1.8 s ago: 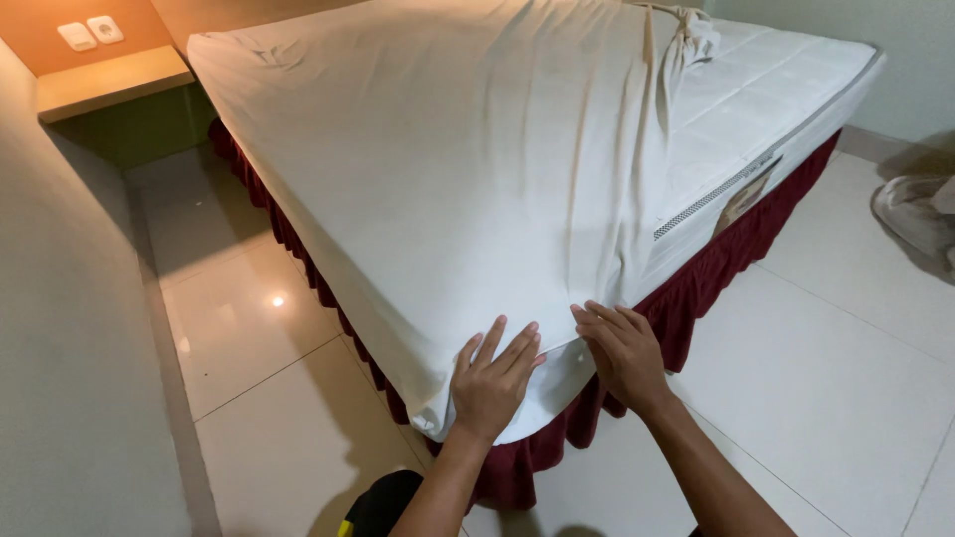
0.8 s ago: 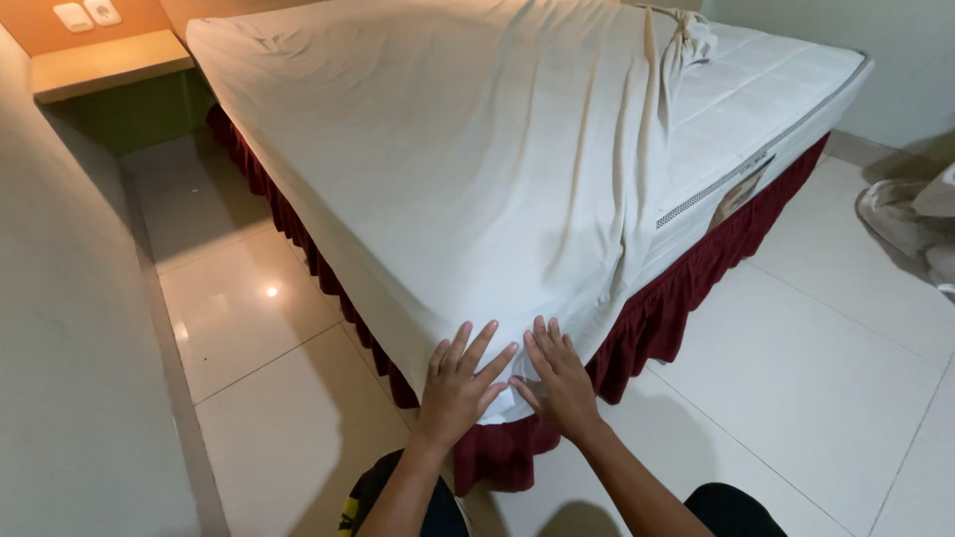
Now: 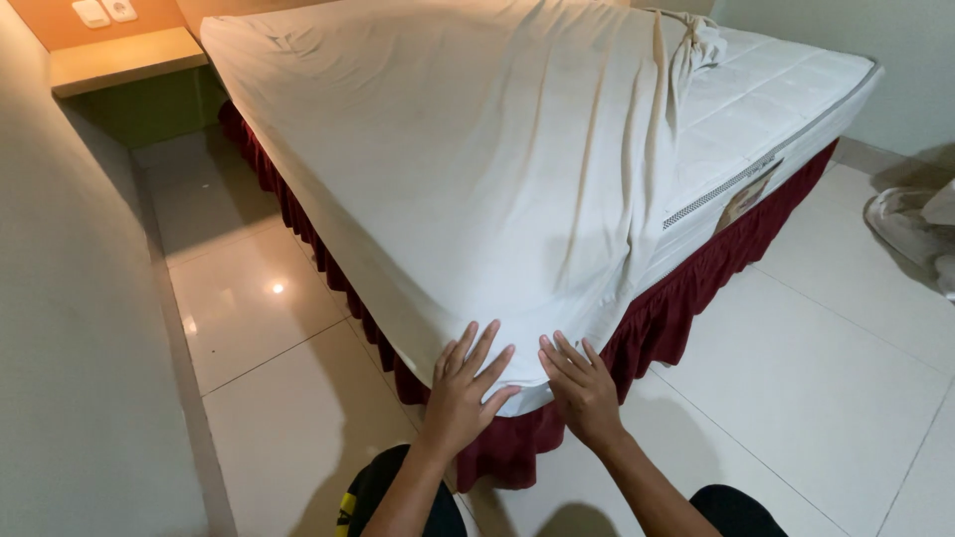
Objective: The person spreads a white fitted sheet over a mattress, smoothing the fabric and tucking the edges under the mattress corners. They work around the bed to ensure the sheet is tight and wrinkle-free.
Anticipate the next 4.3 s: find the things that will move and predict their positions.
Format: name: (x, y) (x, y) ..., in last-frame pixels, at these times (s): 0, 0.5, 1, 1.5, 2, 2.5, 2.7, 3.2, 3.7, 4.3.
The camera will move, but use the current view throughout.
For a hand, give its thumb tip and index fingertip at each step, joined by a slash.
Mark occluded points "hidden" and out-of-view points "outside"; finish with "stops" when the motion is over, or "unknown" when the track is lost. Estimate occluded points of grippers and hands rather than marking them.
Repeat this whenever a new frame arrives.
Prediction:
white fitted sheet: (466, 157) (460, 146) (465, 137) (475, 132) (483, 134) (490, 143) (489, 139) (471, 132) (472, 136) (432, 53)
left hand: (518, 391)/(515, 350) (505, 395)/(498, 362) (504, 264)/(486, 244) (505, 271)/(486, 241) (495, 310)/(490, 282) (498, 325)/(495, 293) (500, 323)/(494, 294) (482, 253)/(464, 232) (479, 294)/(462, 268) (495, 367)/(478, 336)
right hand: (552, 376)/(539, 353) (559, 375)/(549, 346) (520, 276)/(517, 242) (521, 277)/(513, 245) (543, 311)/(538, 282) (516, 266)/(520, 248) (486, 268)/(487, 240) (501, 266)/(508, 235) (496, 308)/(503, 275) (508, 358)/(513, 327)

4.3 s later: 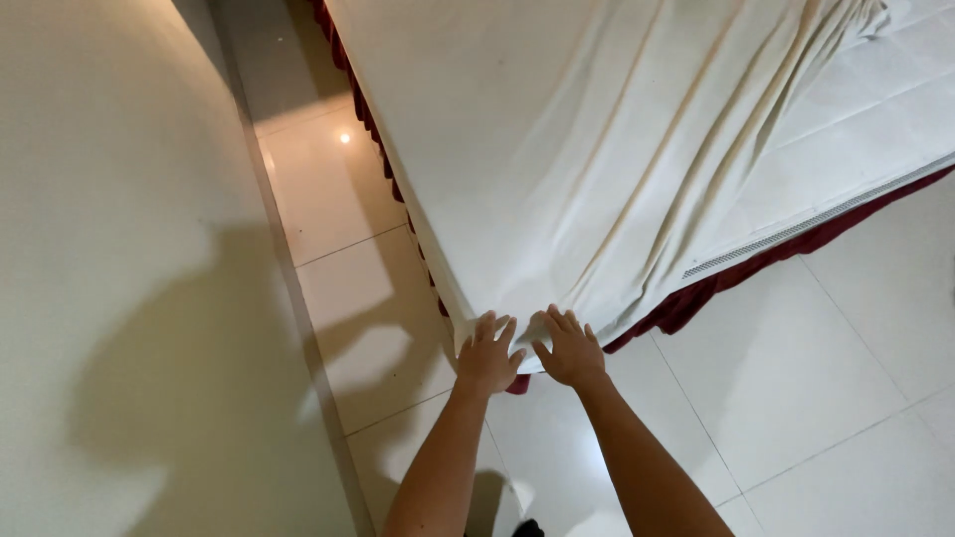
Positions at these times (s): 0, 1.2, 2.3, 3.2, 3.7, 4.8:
left hand: (522, 353)/(512, 317) (561, 199)/(525, 120) outside outside outside outside
right hand: (536, 344)/(546, 312) outside outside outside outside outside

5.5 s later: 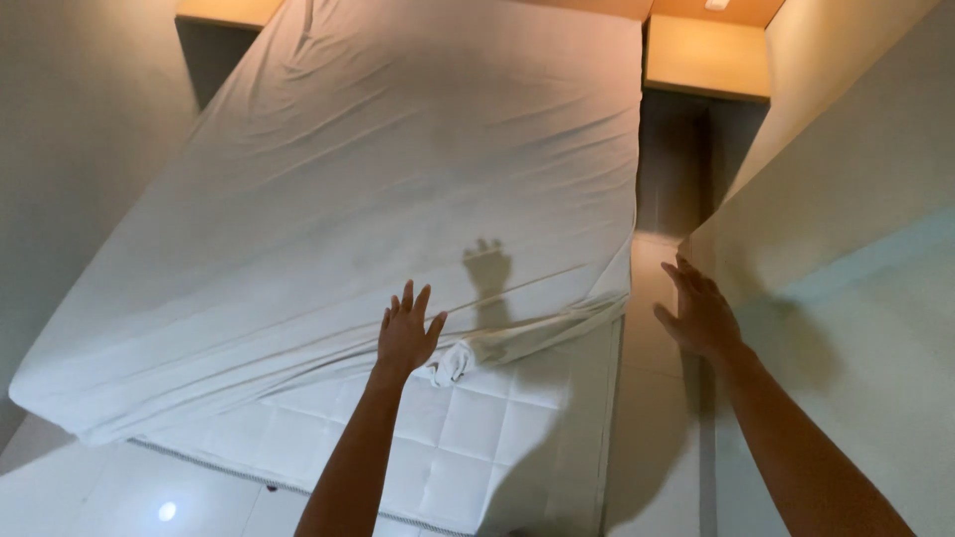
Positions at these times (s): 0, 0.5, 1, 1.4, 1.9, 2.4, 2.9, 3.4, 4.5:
white fitted sheet: (388, 179) (388, 179) (388, 179) (388, 179) (442, 268) (433, 261) (439, 258) (442, 266) (465, 265)
left hand: (444, 319)/(425, 290) (465, 323)/(441, 303) (475, 352)/(456, 338) (489, 327)/(469, 302) (476, 318)/(469, 301) (488, 334)/(480, 317) (526, 361)/(498, 317) (498, 344)/(503, 318) (519, 344)/(505, 316)
right hand: (656, 307)/(668, 262) (624, 290)/(620, 255) (557, 321)/(551, 295) (524, 319)/(521, 289) (516, 300)/(508, 281) (524, 314)/(515, 295) (532, 359)/(516, 304) (526, 337)/(521, 305) (542, 303)/(538, 277)

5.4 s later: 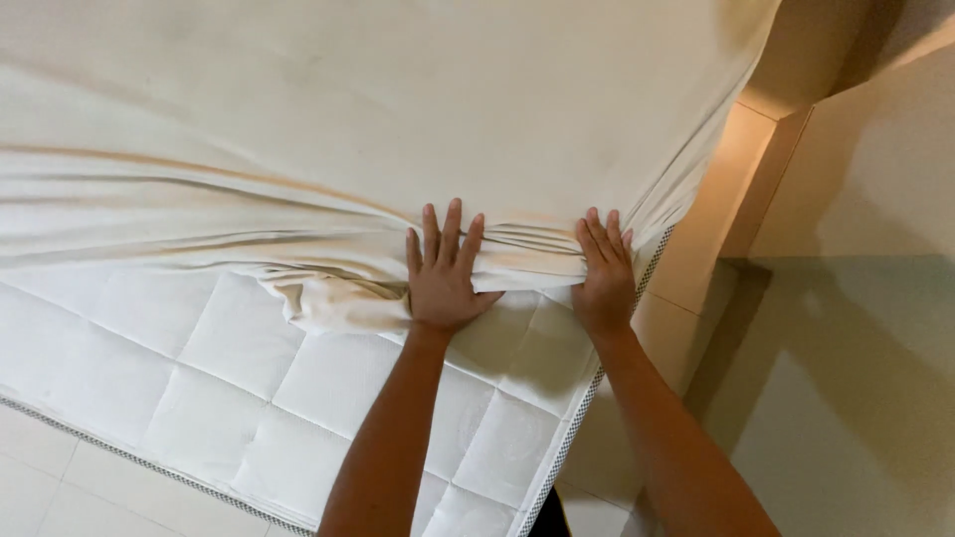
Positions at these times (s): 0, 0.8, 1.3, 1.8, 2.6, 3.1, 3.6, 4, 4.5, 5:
white fitted sheet: (373, 127) (422, 115) (443, 109) (457, 113) (444, 113) (441, 113) (477, 128) (468, 131) (433, 89) outside
left hand: (508, 288)/(481, 213) (563, 258)/(579, 224) (566, 262)/(581, 231) (559, 263)/(581, 229) (559, 263)/(582, 223) (566, 255)/(585, 221) (587, 261)/(602, 219) (589, 255)/(607, 213) (588, 257)/(622, 218) (566, 219)/(608, 179)
right hand: (590, 263)/(581, 222) (591, 245)/(600, 203) (654, 208)/(649, 173) (670, 253)/(687, 205) (606, 245)/(609, 203) (603, 242)/(602, 202) (622, 238)/(619, 202) (616, 255)/(614, 203) (615, 221)/(610, 179) (625, 200)/(639, 145)

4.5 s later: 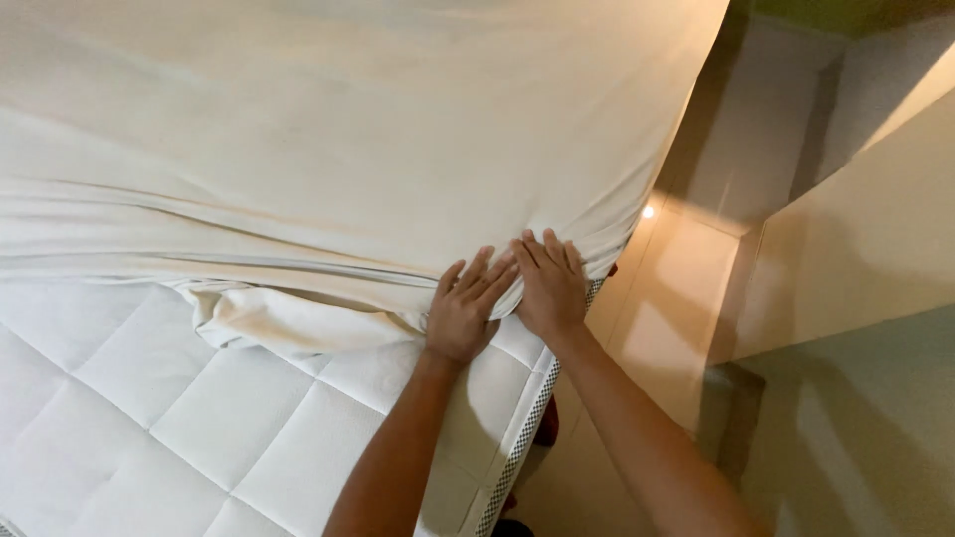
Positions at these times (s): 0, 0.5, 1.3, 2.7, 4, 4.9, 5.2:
white fitted sheet: (351, 142) (351, 68) (340, 27) (338, 24) (333, 26) (305, 27) (305, 30)
left hand: (489, 307)/(514, 264) (463, 263)/(494, 223) (507, 231)/(509, 203) (504, 249)/(535, 224) (496, 249)/(506, 228) (465, 263)/(470, 243) (473, 282)/(499, 259)
right hand: (522, 279)/(516, 238) (530, 258)/(536, 208) (511, 243)/(521, 202) (543, 252)/(552, 216) (519, 240)/(524, 202) (527, 278)/(535, 229) (526, 266)/(555, 224)

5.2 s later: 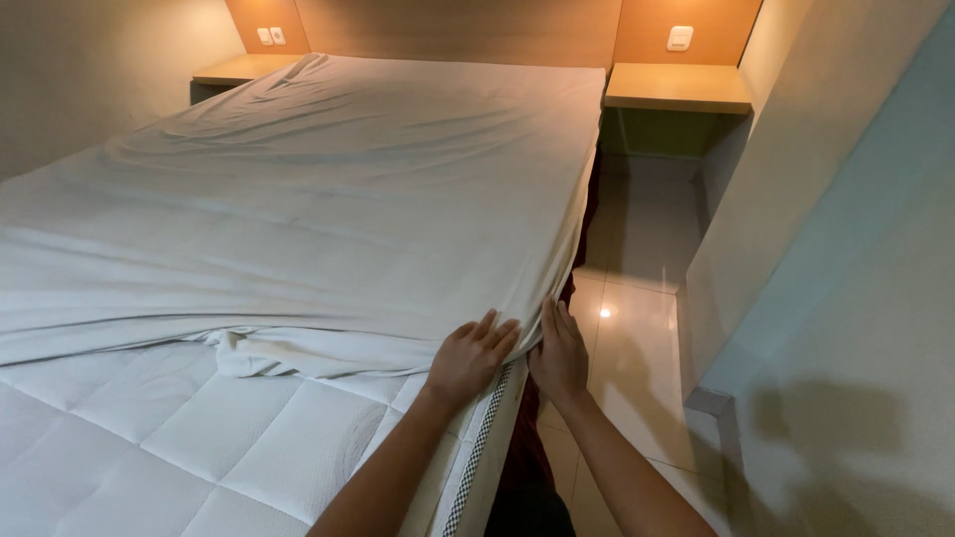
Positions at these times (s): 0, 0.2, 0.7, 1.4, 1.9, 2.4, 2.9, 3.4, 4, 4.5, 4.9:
white fitted sheet: (358, 191) (354, 195) (361, 195) (356, 201) (347, 205) (341, 195) (336, 206) (338, 203) (326, 210) stops
left hand: (495, 351)/(513, 327) (498, 358)/(518, 335) (502, 375)/(522, 353) (505, 370)/(515, 347) (493, 362)/(501, 334) (435, 370)/(449, 341) (449, 360)/(454, 327) (435, 362)/(434, 340) (453, 378)/(458, 348) (460, 388)/(466, 358) (458, 387)/(463, 359)
right hand: (534, 338)/(549, 297) (526, 345)/(544, 298) (546, 338)/(547, 302) (531, 391)/(560, 338) (527, 362)/(516, 326) (488, 383)/(505, 313) (496, 377)/(467, 337) (496, 380)/(470, 333) (512, 378)/(497, 316) (513, 409)/(514, 348) (471, 419)/(476, 331)

